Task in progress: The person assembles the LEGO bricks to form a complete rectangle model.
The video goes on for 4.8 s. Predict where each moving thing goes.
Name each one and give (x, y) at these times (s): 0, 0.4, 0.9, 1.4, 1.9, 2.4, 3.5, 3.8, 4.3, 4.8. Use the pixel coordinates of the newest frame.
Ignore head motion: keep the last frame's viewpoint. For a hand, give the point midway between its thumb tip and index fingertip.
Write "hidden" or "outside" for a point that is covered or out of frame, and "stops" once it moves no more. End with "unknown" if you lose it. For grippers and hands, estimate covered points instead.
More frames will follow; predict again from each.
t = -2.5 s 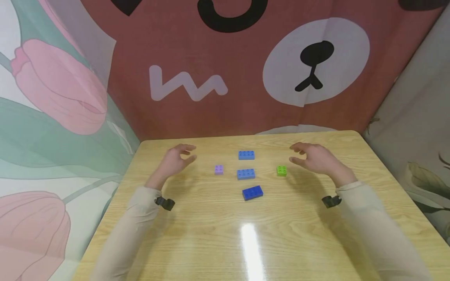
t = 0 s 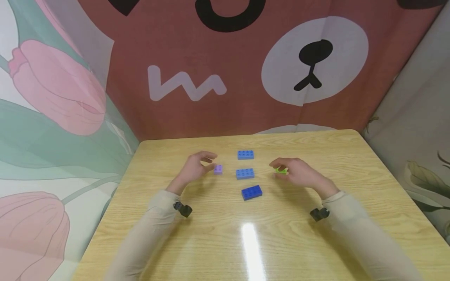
dark blue 2x4 LEGO brick: (252, 192) (252, 192) (252, 192) (252, 192) (252, 192) (252, 192) (253, 192) (254, 190) (258, 186) (261, 184)
left hand: (218, 161) (223, 163) (227, 167) (232, 169) (236, 172) (239, 172) (240, 174) (238, 175) (237, 177) (235, 179)
right hand: (275, 171) (272, 173) (269, 177) (266, 181) (262, 185) (259, 188) (261, 190) (263, 189) (267, 185) (269, 183)

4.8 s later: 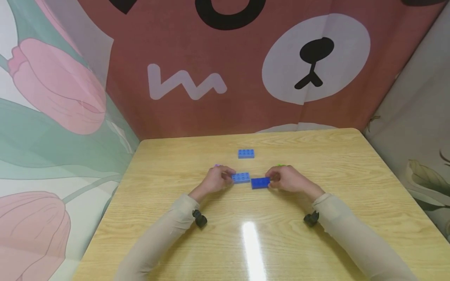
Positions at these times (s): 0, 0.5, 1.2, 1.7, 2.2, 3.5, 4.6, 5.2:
right hand: (270, 182) (270, 180) (268, 179) (268, 179) (268, 178) (263, 160) (260, 153) (257, 152)

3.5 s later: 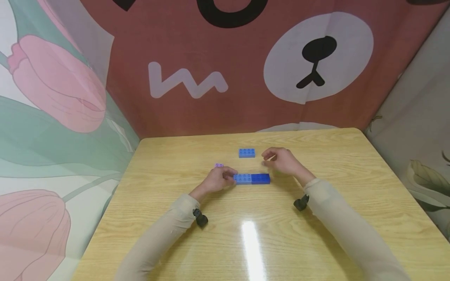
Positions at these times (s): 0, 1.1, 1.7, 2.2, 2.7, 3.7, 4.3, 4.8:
right hand: (264, 160) (261, 153) (258, 151) (256, 151) (254, 152) (254, 154) (256, 155) (258, 156)

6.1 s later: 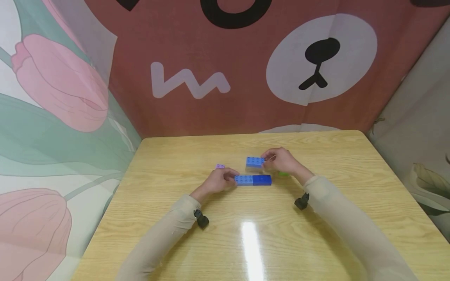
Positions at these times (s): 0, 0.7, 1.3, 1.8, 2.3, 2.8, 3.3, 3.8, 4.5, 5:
light blue 2x4 LEGO brick: (255, 162) (257, 166) (256, 171) (255, 174) stops
left hand: (240, 180) (240, 181) (240, 180) (240, 180) (240, 180) (240, 180) (239, 179) (240, 176) (246, 173) (249, 174)
right hand: (263, 162) (265, 167) (264, 171) (262, 174) stops

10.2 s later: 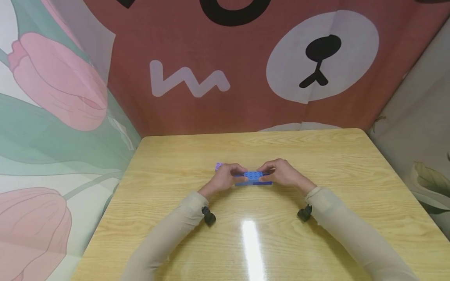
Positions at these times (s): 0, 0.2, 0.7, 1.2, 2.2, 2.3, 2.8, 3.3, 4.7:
right hand: (260, 176) (260, 176) (260, 176) (260, 177) (270, 169) (271, 168) (277, 164) (284, 161) (287, 168)

